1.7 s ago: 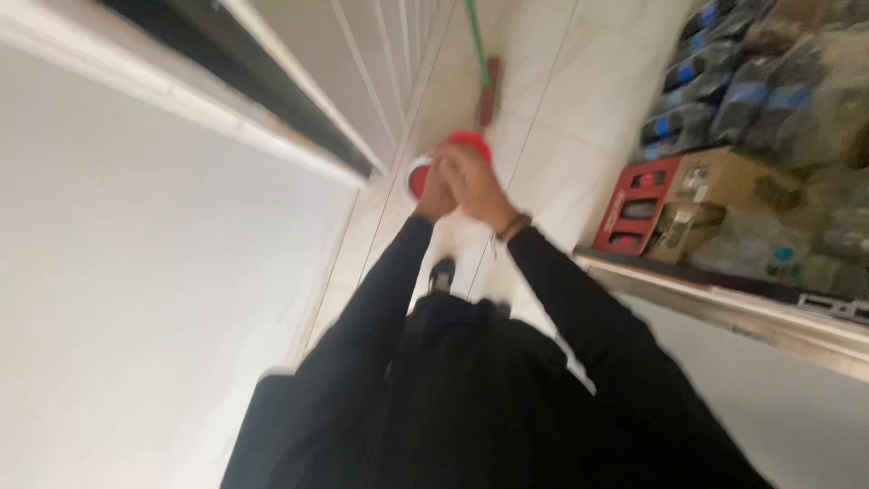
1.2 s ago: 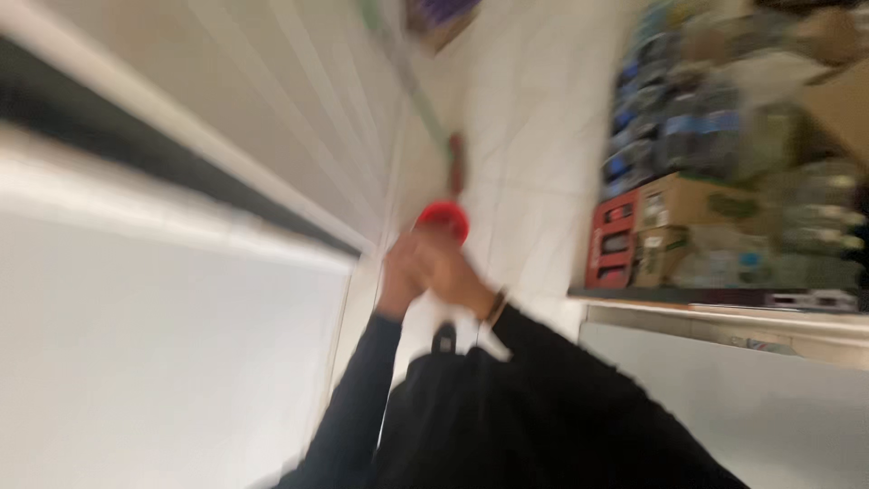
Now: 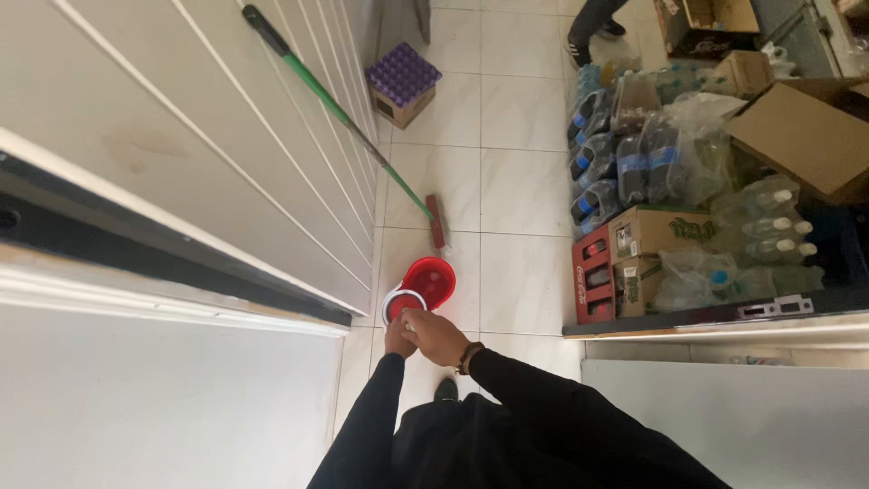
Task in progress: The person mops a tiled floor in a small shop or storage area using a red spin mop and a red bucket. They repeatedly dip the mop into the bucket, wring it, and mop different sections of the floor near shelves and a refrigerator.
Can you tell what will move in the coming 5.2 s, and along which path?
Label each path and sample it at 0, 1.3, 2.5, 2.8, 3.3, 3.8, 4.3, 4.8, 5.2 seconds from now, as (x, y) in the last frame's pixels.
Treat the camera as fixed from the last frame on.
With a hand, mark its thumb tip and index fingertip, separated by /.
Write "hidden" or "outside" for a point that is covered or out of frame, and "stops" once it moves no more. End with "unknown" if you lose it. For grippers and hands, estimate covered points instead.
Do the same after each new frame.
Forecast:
red spin mop: (406, 315) (408, 327) (401, 328) (403, 322) (405, 330) (403, 329) (400, 322) (392, 318) (432, 330)
left hand: (420, 328)/(413, 315) (426, 341)/(418, 319) (406, 399)/(402, 391) (407, 390)/(403, 382) (407, 386)/(403, 376) (413, 385)/(408, 376) (424, 375)/(421, 370) (413, 327)/(426, 331) (405, 317)/(420, 320)
right hand: (400, 330)/(399, 321) (412, 341)/(404, 330) (400, 339)/(397, 327) (397, 322)/(397, 307) (407, 337)/(404, 325) (405, 323)/(403, 310) (405, 317)/(406, 302) (446, 321)/(458, 307) (443, 349)/(452, 326)

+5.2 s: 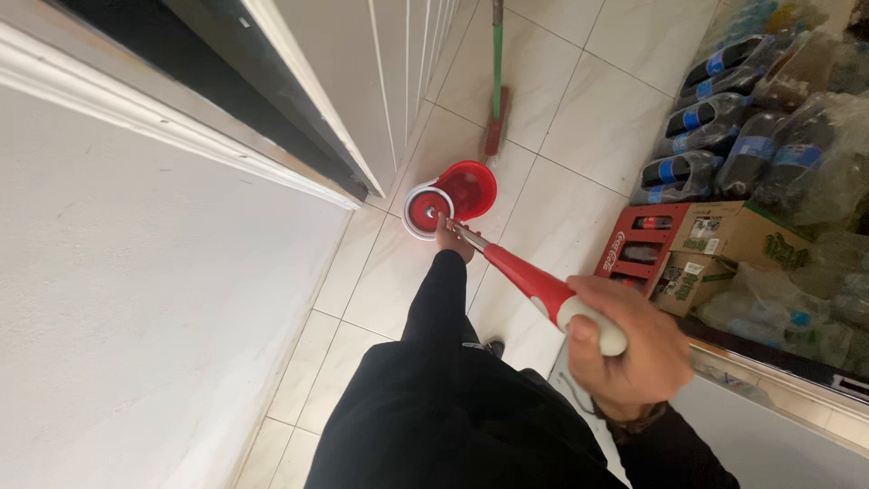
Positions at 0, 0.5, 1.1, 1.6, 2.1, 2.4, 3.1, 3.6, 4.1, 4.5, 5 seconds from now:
red spin mop: (486, 250) (483, 255) (517, 288) (538, 323) (627, 482) (516, 401) (555, 417) (446, 452) outside (525, 471) outside
left hand: (438, 212)/(453, 222) (451, 211)/(457, 217) (483, 290)/(468, 282) (537, 283)/(523, 270) (607, 400)/(592, 402) (513, 355)/(516, 348) (559, 397)/(565, 397) (459, 425)/(463, 419) (404, 465)/(404, 456) (520, 436)/(526, 431) outside
right hand: (575, 324)/(578, 288) (574, 329)/(575, 298) (572, 326)/(574, 322) outside/(669, 474) outside outside outside outside outside outside outside

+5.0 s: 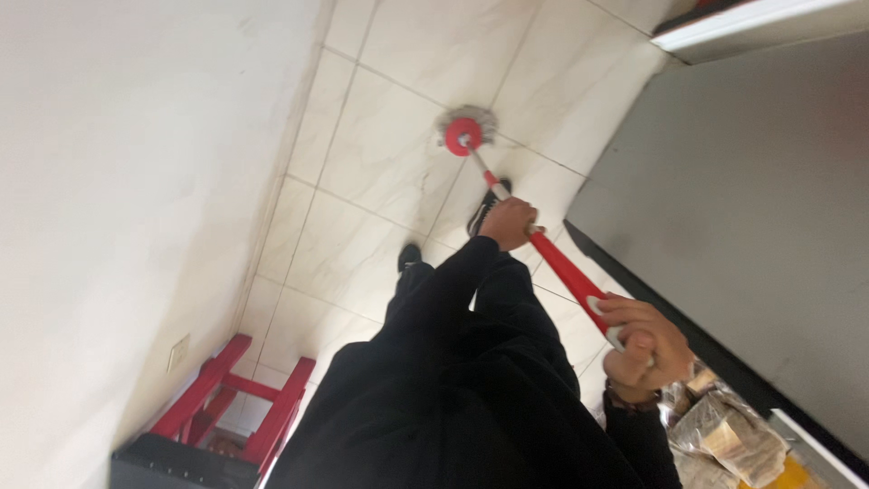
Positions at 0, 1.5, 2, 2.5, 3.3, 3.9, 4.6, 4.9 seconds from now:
red spin mop: (523, 221) (571, 262) (439, 337) (329, 383) (522, 316) (431, 306) (330, 334) (351, 252)
left hand: (547, 230)/(529, 231) (579, 259)/(588, 252) (478, 318)/(468, 320) (369, 350)/(365, 346) (550, 274)/(542, 269) (457, 274)/(457, 270) (372, 297)/(362, 288) (384, 216)/(377, 215)
right hand: (642, 324)/(620, 339) (640, 390)/(625, 385) (507, 450)/(500, 441) (341, 442)/(350, 460) (589, 470)/(588, 460) (506, 419)/(503, 416) (326, 374)/(360, 387) (373, 320)/(414, 326)

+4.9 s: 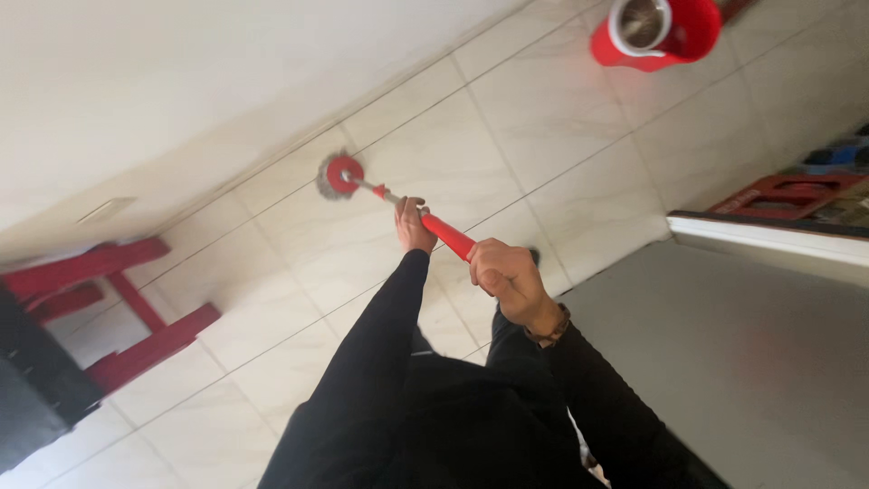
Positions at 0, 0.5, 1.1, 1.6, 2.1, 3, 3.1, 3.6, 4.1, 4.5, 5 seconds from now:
red spin mop: (417, 215) (621, 138) (673, 214) (476, 240) (292, 295) (511, 265) (550, 264) (570, 313) (376, 375) (352, 437) (482, 402)
left hand: (428, 210)/(424, 205) (591, 157)/(590, 137) (654, 239)/(641, 229) (480, 248)/(482, 245) (330, 282)/(329, 277) (532, 259)/(528, 243) (570, 264)/(564, 244) (584, 312)/(581, 312) (411, 353)/(407, 343) (394, 389)/(388, 389) (511, 355)/(501, 351)
right hand: (485, 270)/(496, 302) (713, 213)/(683, 238) (807, 287)/(750, 302) (609, 300)/(576, 322) (341, 321)/(348, 354) (617, 356)/(595, 380) (657, 366)/(634, 385) (730, 401)/(702, 398) (455, 436)/(447, 457) outside outside

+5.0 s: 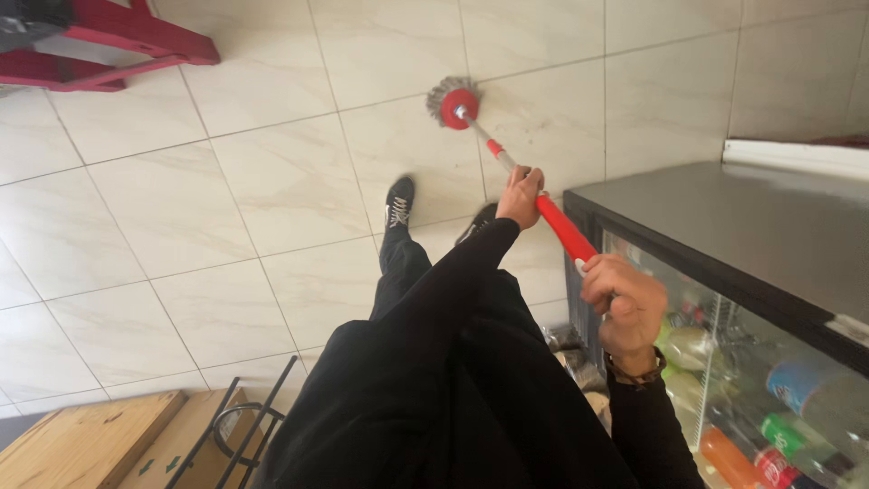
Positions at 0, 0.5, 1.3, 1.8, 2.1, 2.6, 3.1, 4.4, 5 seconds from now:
red spin mop: (532, 190) (613, 229) (339, 229) (334, 243) (440, 255) (563, 264) (479, 300) (319, 284) (489, 322)
left hand: (547, 194)/(539, 185) (608, 246)/(619, 238) (389, 238)/(383, 226) (399, 237)/(382, 232) (492, 252)/(478, 244) (570, 270)/(588, 247) (497, 302)/(499, 300) (370, 265)/(353, 254) (505, 312)/(496, 296)
right hand: (630, 305)/(588, 308) (695, 313)/(684, 319) (402, 268)/(404, 275) (391, 316)/(375, 318) (509, 403)/(482, 372) (573, 379)/(569, 370) (548, 389)/(555, 396) (288, 366)/(293, 364) (490, 438)/(485, 430)

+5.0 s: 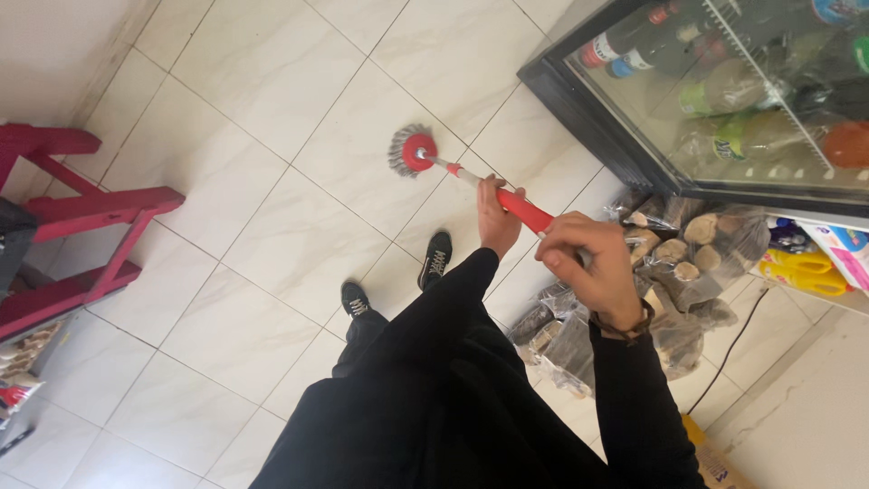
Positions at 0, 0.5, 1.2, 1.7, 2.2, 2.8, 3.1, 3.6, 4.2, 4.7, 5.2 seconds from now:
red spin mop: (492, 192) (498, 253) (255, 329) (327, 335) (470, 326) (389, 367) (289, 390) (110, 450) (117, 404) (102, 378) (13, 465)
left hand: (519, 189)/(501, 183) (517, 266)/(519, 254) (312, 320)/(307, 311) (380, 307)/(370, 306) (509, 307)/(494, 301) (432, 348)/(425, 344) (331, 356)/(336, 351) (180, 386)/(173, 386) (203, 328)/(182, 326) (202, 319)/(193, 316) (122, 392)/(112, 386)
right hand: (538, 258)/(538, 264) (586, 311)/(572, 316) (295, 360)/(291, 370) (335, 420)/(340, 419) (526, 451)/(513, 428) (469, 430)/(465, 428) (322, 454)/(327, 448) outside outside outside outside

